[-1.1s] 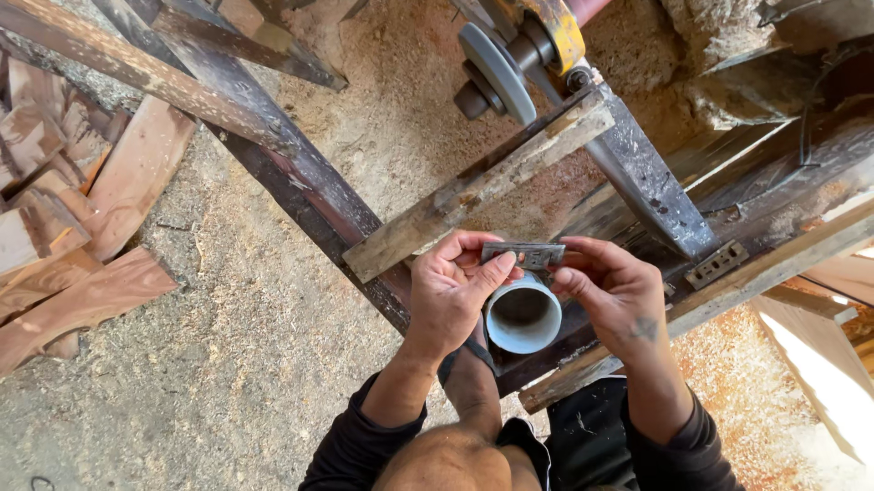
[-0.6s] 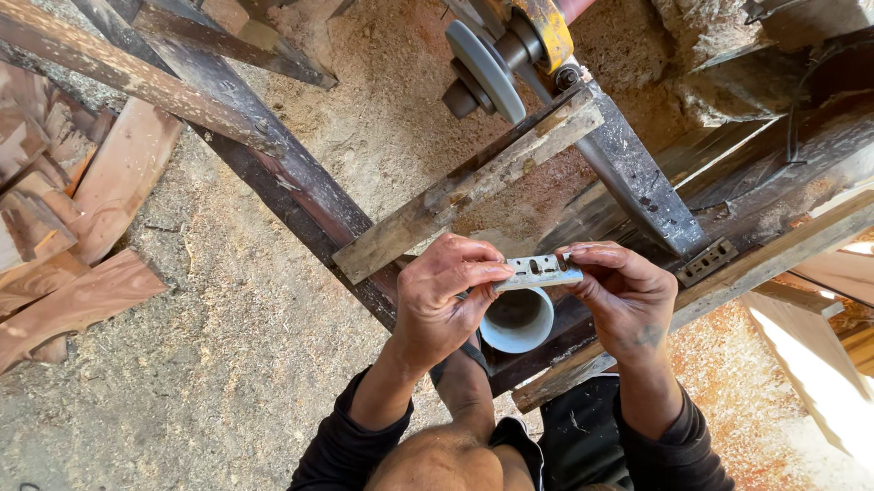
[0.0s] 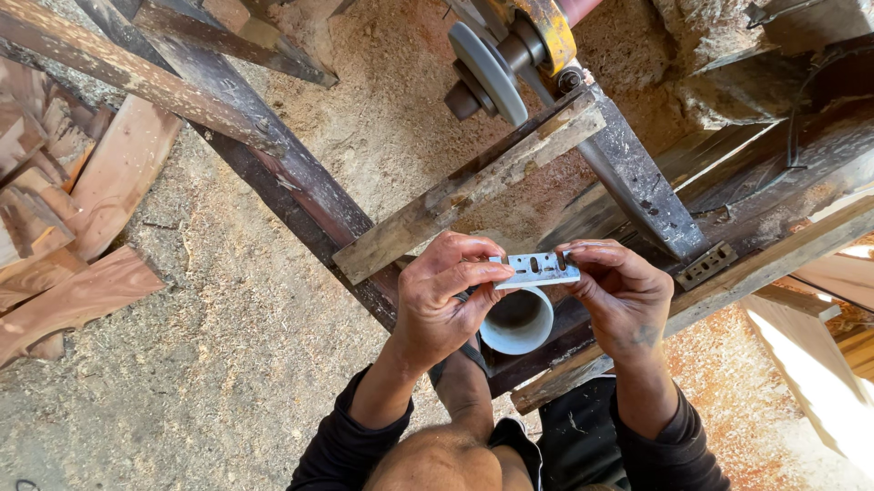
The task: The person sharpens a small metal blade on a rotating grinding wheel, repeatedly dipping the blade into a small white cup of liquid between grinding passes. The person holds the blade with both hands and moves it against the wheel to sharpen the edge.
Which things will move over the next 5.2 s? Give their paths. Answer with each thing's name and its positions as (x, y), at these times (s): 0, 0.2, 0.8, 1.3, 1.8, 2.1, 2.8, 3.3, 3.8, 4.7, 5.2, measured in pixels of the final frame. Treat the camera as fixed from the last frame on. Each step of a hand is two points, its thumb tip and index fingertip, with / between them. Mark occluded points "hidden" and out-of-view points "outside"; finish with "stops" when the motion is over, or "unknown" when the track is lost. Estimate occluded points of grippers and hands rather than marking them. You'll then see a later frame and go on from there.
small slotted metal blade: (535, 269) (535, 265) (521, 171) (511, 139) (529, 127) (534, 124) (539, 120) (532, 126) (524, 133) (516, 138) (528, 129)
left hand: (517, 286)/(511, 269) (517, 283)/(510, 265) (494, 182)/(491, 183) (489, 157)/(481, 157) (514, 142)/(504, 141) (506, 144)/(498, 143) (508, 144)/(499, 145) (517, 141)/(502, 140) (504, 145)/(489, 154) (495, 154)/(480, 162) (513, 144)/(494, 139)
right hand: (567, 278)/(575, 254) (566, 273)/(573, 248) (557, 163)/(557, 150) (548, 135)/(562, 96) (537, 131)/(551, 101) (548, 118)/(565, 99) (566, 110)/(577, 86) (543, 122)/(559, 101) (552, 121)/(560, 91) (545, 126)/(550, 99) (540, 123)/(556, 102)

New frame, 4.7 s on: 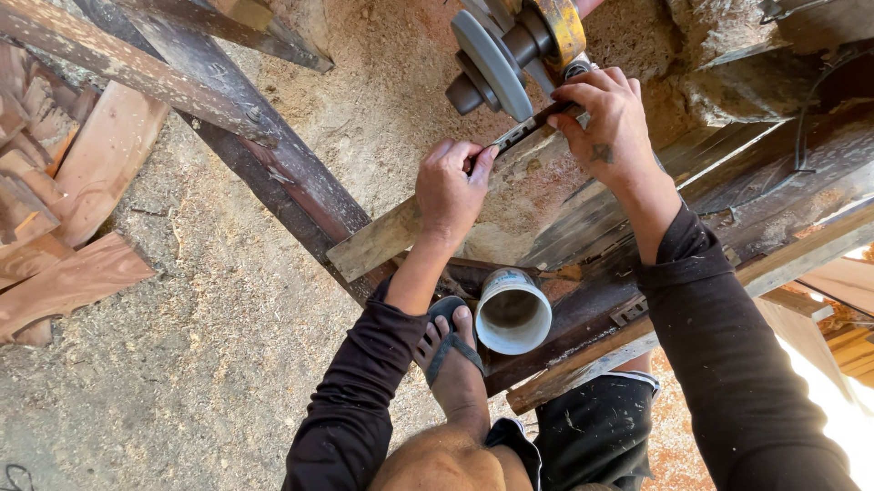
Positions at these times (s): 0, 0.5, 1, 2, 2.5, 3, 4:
small slotted metal blade: (519, 134) (532, 125) (541, 117) (528, 129) (520, 133) (520, 132) (542, 117)
left hand: (497, 150)/(481, 158) (516, 140)/(496, 135) (513, 143)/(498, 142) (511, 140)/(496, 144) (495, 151)/(481, 158) (495, 150)/(482, 158) (516, 145)/(501, 142)
right hand: (550, 123)/(556, 94) (544, 119)/(562, 97) (567, 103)/(584, 81) (543, 122)/(557, 91) (557, 120)/(573, 89) (551, 119)/(563, 91) (565, 104)/(582, 81)

